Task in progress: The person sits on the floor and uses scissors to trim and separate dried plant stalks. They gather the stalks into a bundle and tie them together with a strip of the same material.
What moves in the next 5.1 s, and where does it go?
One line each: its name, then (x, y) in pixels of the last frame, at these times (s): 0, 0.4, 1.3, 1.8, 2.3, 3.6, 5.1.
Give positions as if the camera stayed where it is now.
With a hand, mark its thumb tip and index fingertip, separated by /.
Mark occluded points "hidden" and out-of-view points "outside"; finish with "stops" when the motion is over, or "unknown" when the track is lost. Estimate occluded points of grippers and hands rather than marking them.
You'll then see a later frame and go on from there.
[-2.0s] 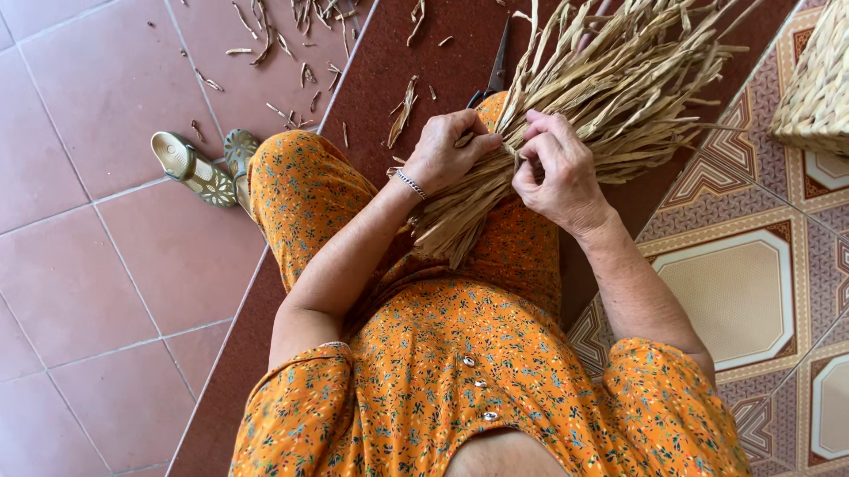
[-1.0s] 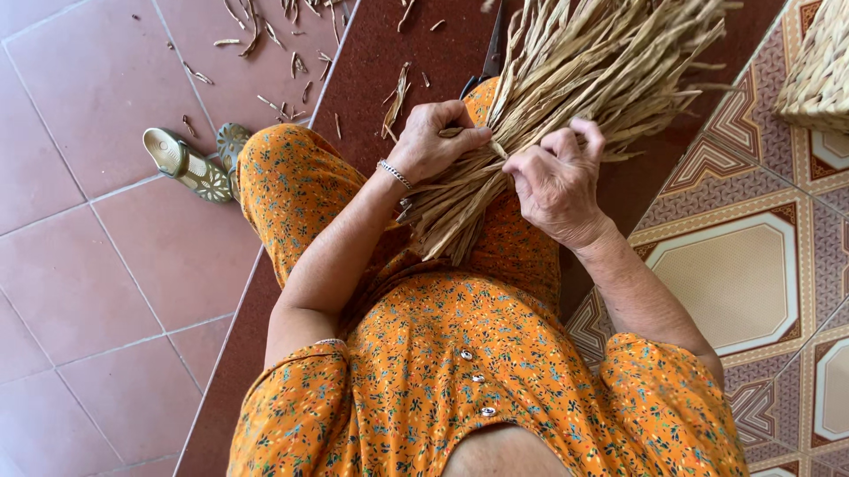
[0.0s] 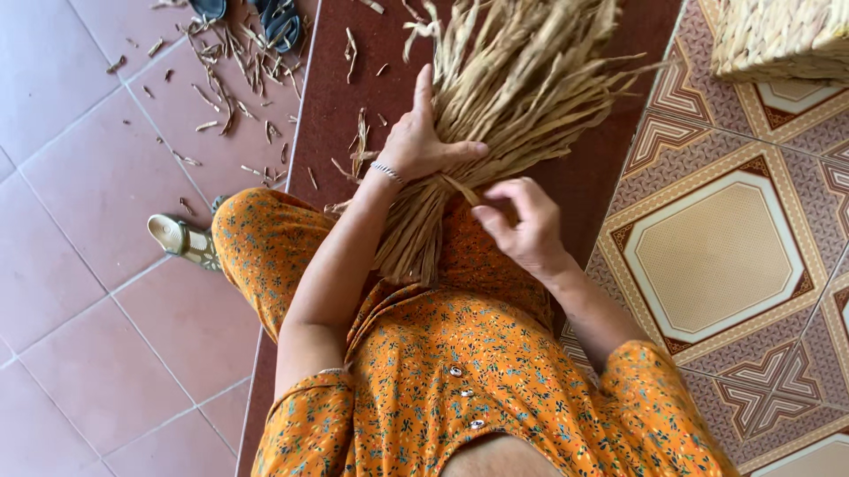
bundle of dried plant stalks: (484, 119) (473, 110) (360, 47) (314, 43) (308, 6) (143, 44) (36, 70)
left hand: (478, 156)/(418, 69) (433, 144)/(409, 58) (390, 126)/outside (332, 96)/outside (340, 76)/outside (174, 55)/(142, 33) (101, 104)/(82, 91)
right hand: (481, 208)/(495, 199) (513, 175)/(495, 124) (377, 106)/(369, 52) (325, 55)/(315, 22) (318, 42)/(303, 14) outside outside

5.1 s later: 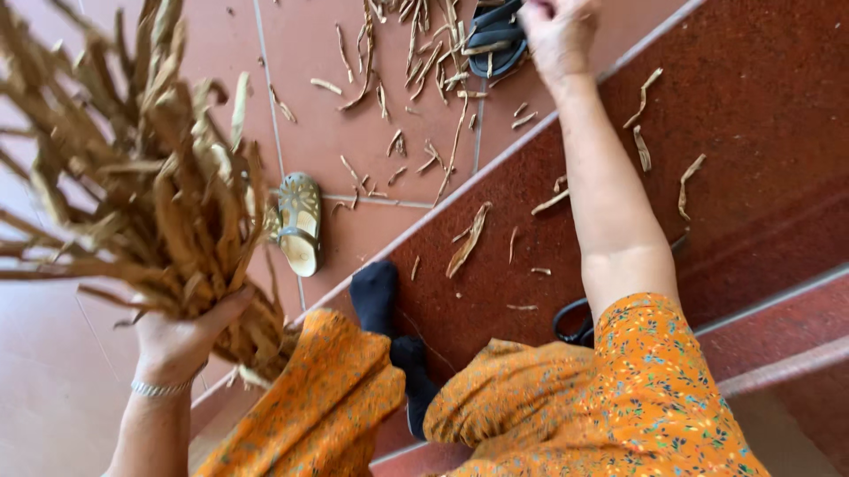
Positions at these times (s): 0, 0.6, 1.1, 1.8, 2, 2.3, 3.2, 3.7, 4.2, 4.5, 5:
bundle of dried plant stalks: (179, 238) (188, 261) (103, 284) outside outside outside outside outside outside outside outside
long dried stalk strip: (464, 106) (446, 101) (468, 79) outside outside outside (666, 364) (816, 315) (843, 366) (846, 359) (669, 464)
left hand: (244, 297)/(225, 266) (250, 300)/(237, 276) (195, 295)/(153, 255) outside outside outside outside/(414, 462) outside/(415, 463) outside/(435, 450) outside/(456, 437) outside
right hand: (507, 18)/(503, 6) (435, 128)/(438, 126) (473, 58)/(468, 54) outside outside outside outside/(791, 476) outside (825, 385)/outside outside (597, 379)/(615, 366)

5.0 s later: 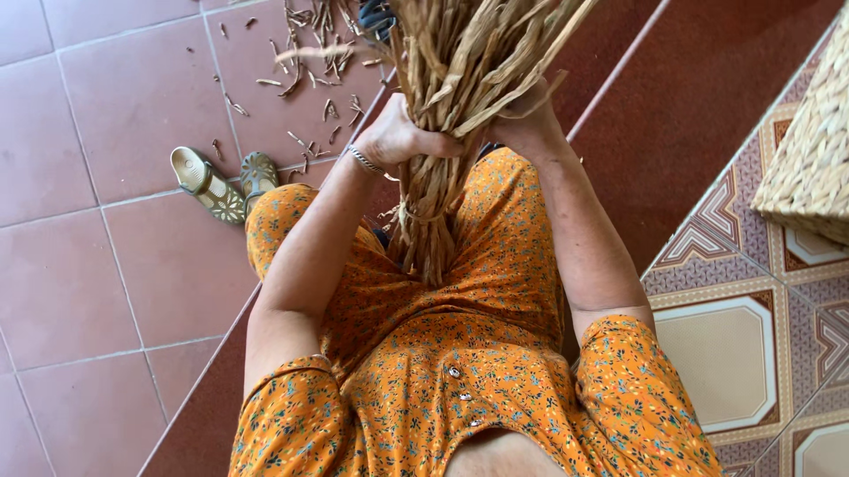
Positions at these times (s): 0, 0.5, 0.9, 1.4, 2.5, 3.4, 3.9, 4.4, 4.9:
bundle of dried plant stalks: (442, 119) (444, 114) (463, 121) (520, 149) (506, 149) (366, 98) (350, 135) (344, 132) (342, 136)
long dried stalk strip: (511, 113) (494, 108) (508, 134) (531, 151) (493, 134) (366, 80) (387, 94) (396, 97) (396, 101)
black-handled scissors: hidden hidden hidden hidden hidden (529, 115) (619, 25) (486, 76) (450, 34)
left hand: (455, 152)/(468, 104) (457, 148)/(473, 107) (480, 140)/(482, 109) (522, 188)/(527, 140) (511, 168)/(503, 160) (389, 111)/(379, 111) (408, 141)/(396, 131) (412, 144)/(389, 135) (412, 149)/(390, 140)
right hand: (471, 102)/(476, 85) (472, 99)/(471, 82) (541, 157)/(537, 138) (537, 205)/(535, 194) (650, 142)/(657, 136) (512, 141)/(518, 140) (593, 65)/(608, 35) (492, 107)/(484, 49) (448, 58)/(448, 37)

